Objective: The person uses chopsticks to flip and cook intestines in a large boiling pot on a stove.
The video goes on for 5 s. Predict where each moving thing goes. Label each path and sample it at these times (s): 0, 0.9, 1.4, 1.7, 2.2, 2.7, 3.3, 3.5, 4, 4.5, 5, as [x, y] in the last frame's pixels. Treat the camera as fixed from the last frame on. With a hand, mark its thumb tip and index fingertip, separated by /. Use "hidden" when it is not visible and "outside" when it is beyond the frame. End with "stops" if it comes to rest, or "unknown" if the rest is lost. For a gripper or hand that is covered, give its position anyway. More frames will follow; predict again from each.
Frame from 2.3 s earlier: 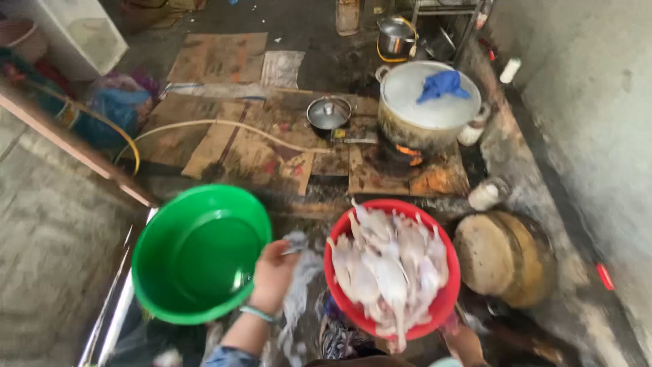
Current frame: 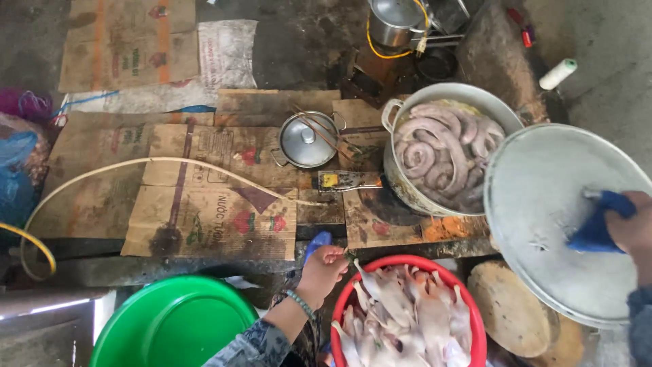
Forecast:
large aluminum pot lid: [576, 224] [481, 151] [454, 143] [315, 138] [193, 271] [243, 250] stops
blue cloth: [599, 224] [493, 152] [468, 151] [322, 144] [214, 261] [245, 247] [245, 247] [245, 247] [266, 234] [315, 229] [257, 236]
long wooden chopstick: [322, 133] [322, 133] [322, 133] [322, 133] [322, 133] [322, 133] [336, 126] [325, 138] [286, 181] [309, 181] [405, 194]
long wooden chopstick: [328, 131] [328, 131] [328, 131] [328, 131] [328, 131] [328, 131] [339, 127] [329, 140] [297, 180] [320, 180] [413, 187]
left hand: [346, 263]/[344, 255] [346, 260]/[343, 257] [320, 250]/[316, 245] [230, 219]/[216, 218] [155, 273]/[139, 275] [211, 231]/[201, 233] [259, 191]/[250, 192] [254, 213]/[242, 214] [260, 247]/[259, 236] [311, 207]/[317, 201] [274, 236]/[267, 231]
right hand: [612, 211]/[626, 198] [506, 146]/[512, 128] [484, 144]/[484, 137] [339, 157]/[331, 140] [217, 265]/[210, 257] [250, 246]/[243, 230] [359, 163]/[367, 153] [349, 153]/[351, 151] [321, 234]/[315, 221] [318, 210]/[317, 203] [409, 255]/[405, 243]

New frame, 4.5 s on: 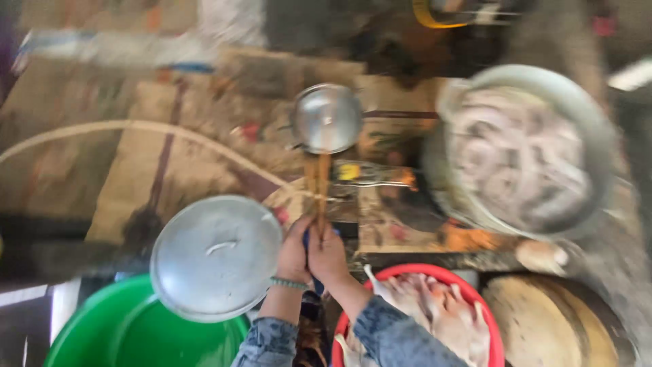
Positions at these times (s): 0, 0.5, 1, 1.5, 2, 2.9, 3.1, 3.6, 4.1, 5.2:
blue cloth: [311, 250] [247, 245] [242, 249] [255, 244] stops
long wooden chopstick: [310, 194] [426, 224] [478, 278] [483, 222] [492, 142] [510, 133] [505, 137] [544, 143] [534, 145] [492, 114]
long wooden chopstick: [324, 192] [438, 215] [493, 278] [485, 228] outside outside [598, 230] outside [598, 229] [589, 192]
pale coiled intestines: [514, 158] [514, 158] [514, 158] [514, 158] [514, 158] [514, 158] [514, 158] [514, 158] [514, 158] [543, 172]
left hand: [309, 222]/[317, 212] [262, 243]/[254, 236] [284, 267]/[284, 259] [487, 286]/[499, 297] [455, 190]/[455, 167] [450, 182]/[463, 149] [446, 186]/[456, 154] [468, 199]/[480, 164] [460, 194]/[475, 162] [449, 185]/[450, 156]
right hand: [317, 225]/[316, 214] [421, 293]/[417, 276] [474, 361]/[472, 350] [482, 319]/[478, 306] outside outside/[644, 245] [590, 260]/[606, 245] [643, 283]/[647, 246] [586, 252]/[588, 225] [608, 259]/[605, 200]

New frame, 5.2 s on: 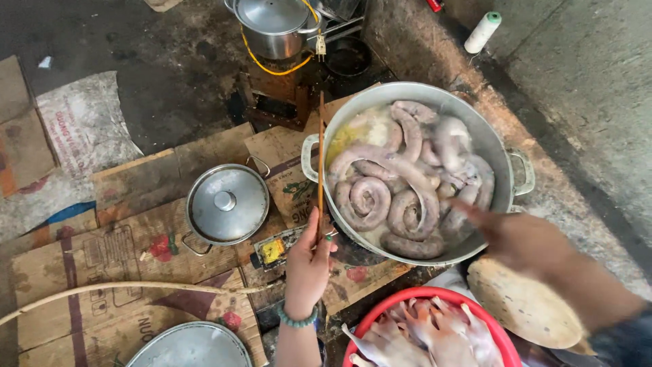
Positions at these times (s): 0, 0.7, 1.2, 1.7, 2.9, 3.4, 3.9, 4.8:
long wooden chopstick: [321, 168] [310, 169] [301, 167] [331, 178] [328, 183] [333, 178] stops
long wooden chopstick: [443, 199] [436, 175] [494, 193] hidden [479, 167] [533, 176] [533, 162] [534, 130]
left hand: [328, 242]/[316, 211] [318, 240]/[306, 212] [314, 241]/[300, 213] [328, 249]/[323, 220] [328, 251]/[320, 223] [330, 249]/[324, 222] [333, 248]/[326, 220] [333, 253]/[327, 225]
right hand: [488, 252]/[465, 191] [514, 217]/[469, 190] [556, 262]/[537, 218] unknown

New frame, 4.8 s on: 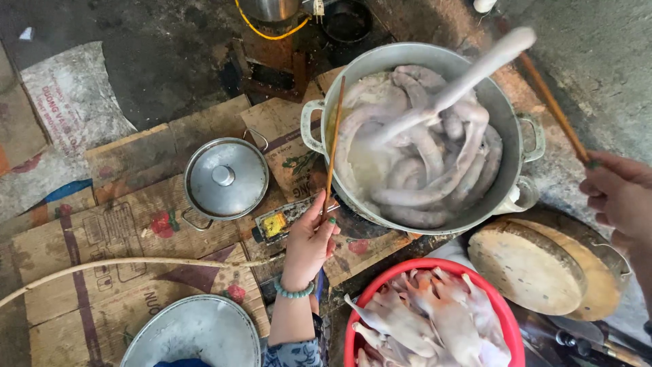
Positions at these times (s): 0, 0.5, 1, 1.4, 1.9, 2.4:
long wooden chopstick: [545, 92] [563, 158] [513, 177] [449, 202] [522, 156] [569, 197]
right hand: [590, 176]/[587, 158] [604, 207]/[599, 197] unknown

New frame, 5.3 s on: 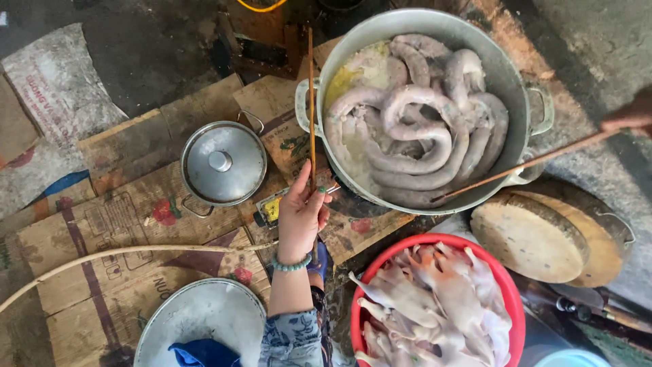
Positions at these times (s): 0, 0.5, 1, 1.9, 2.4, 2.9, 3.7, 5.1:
long wooden chopstick: [312, 107] [327, 105] [332, 105] [316, 104] [303, 117] [294, 134] [347, 121] [418, 144]
long wooden chopstick: hidden [515, 153] [489, 160] [479, 188] [530, 114] outside [534, 58] [574, 87]
pale coiled intestines: [418, 122] [418, 122] [418, 122] [408, 133] [413, 118] [415, 90] [411, 84] [414, 78]
left hand: [322, 193]/[309, 165] [328, 192]/[319, 162] [334, 193]/[324, 163] [321, 193]/[311, 163] [313, 195]/[300, 166] [306, 209]/[292, 176] [343, 179]/[339, 149] [383, 201]/[386, 175]

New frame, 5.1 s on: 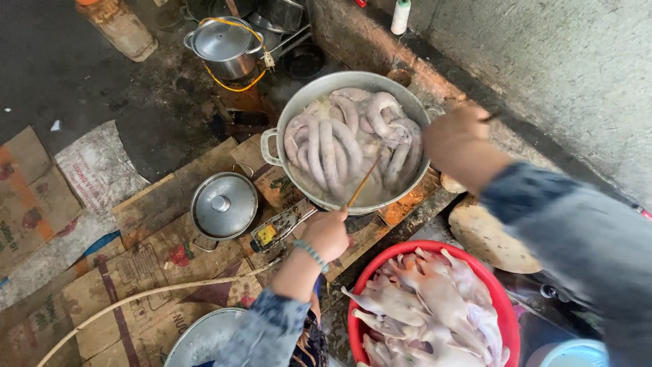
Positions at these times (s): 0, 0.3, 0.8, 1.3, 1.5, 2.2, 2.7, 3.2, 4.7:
long wooden chopstick: [361, 186] [369, 177] [341, 183] [298, 224] [319, 209] [341, 201] [302, 210] [315, 202] [309, 91]
long wooden chopstick: [458, 127] [451, 151] [405, 169] [394, 207] [480, 166] [400, 125] [375, 197] [471, 163] [402, 86]
left hand: [338, 233]/[343, 213] [342, 225]/[348, 206] [328, 226]/[331, 201] [275, 275]/[285, 244] [297, 245]/[309, 215] [314, 255]/[322, 226] [274, 265]/[283, 236] [287, 258]/[294, 228] [287, 165]/[297, 127]
right hand: [454, 159]/[456, 144] [474, 166]/[486, 161] [437, 196]/[435, 189] [449, 229]/[438, 218] [487, 188]/[474, 173] [406, 160]/[405, 157] [417, 226]/[408, 214] [508, 178]/[503, 173] [438, 126]/[432, 116]

